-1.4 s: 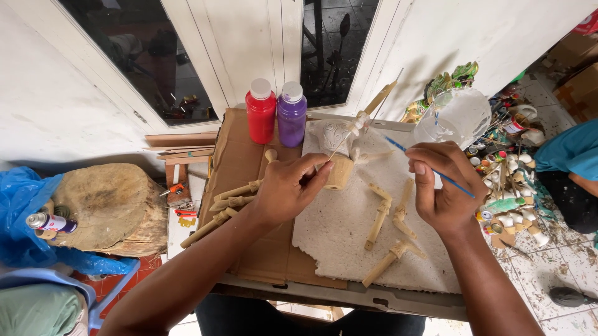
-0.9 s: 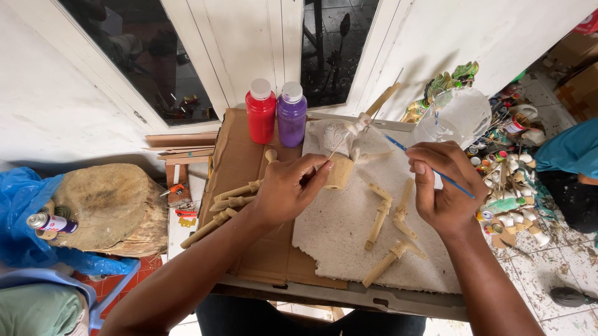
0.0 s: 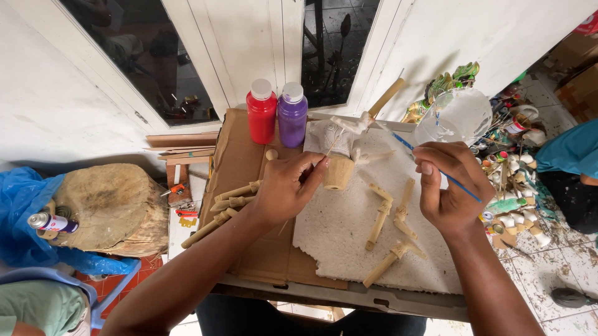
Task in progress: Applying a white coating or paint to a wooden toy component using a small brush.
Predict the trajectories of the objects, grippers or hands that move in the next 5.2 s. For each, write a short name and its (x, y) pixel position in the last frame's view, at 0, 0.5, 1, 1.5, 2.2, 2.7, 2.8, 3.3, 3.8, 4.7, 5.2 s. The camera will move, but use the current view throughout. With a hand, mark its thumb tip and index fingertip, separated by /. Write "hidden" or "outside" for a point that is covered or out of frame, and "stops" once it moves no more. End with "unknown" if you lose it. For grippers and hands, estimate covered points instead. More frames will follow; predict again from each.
small blue paintbrush: (429, 162) (427, 161) (429, 161) (427, 158) (433, 157) (431, 159) (429, 158) (436, 160) (428, 158) (426, 159) (441, 157)
left hand: (325, 166)/(326, 162) (325, 165)/(326, 162) (324, 166)/(327, 161) (326, 162)/(327, 167) (325, 166)/(328, 161) (326, 166)/(328, 163) (326, 166)/(327, 163) (326, 166)/(328, 163) (325, 165)/(329, 164) (327, 166)/(325, 175) (327, 165)/(329, 168)
right hand: (432, 161)/(417, 154) (429, 158)/(414, 151) (429, 158)/(415, 151) (425, 153)/(410, 147) (434, 154)/(420, 150) (431, 158)/(417, 149) (429, 157)/(415, 150) (436, 157)/(421, 152) (428, 160)/(414, 150) (432, 160)/(416, 152) (444, 161)/(427, 151)

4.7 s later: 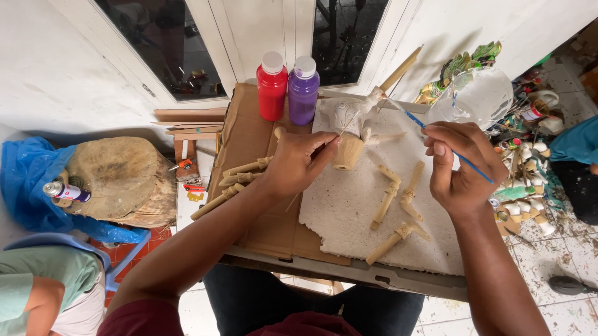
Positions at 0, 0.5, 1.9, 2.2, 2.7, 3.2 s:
small blue paintbrush: (439, 139) (454, 138) (520, 105) (519, 132) (425, 146) (426, 145)
right hand: (445, 140)/(429, 132) (457, 142)/(440, 132) (521, 94)/(518, 110) (528, 133)/(510, 127) (424, 154)/(420, 141) (425, 150)/(419, 141)

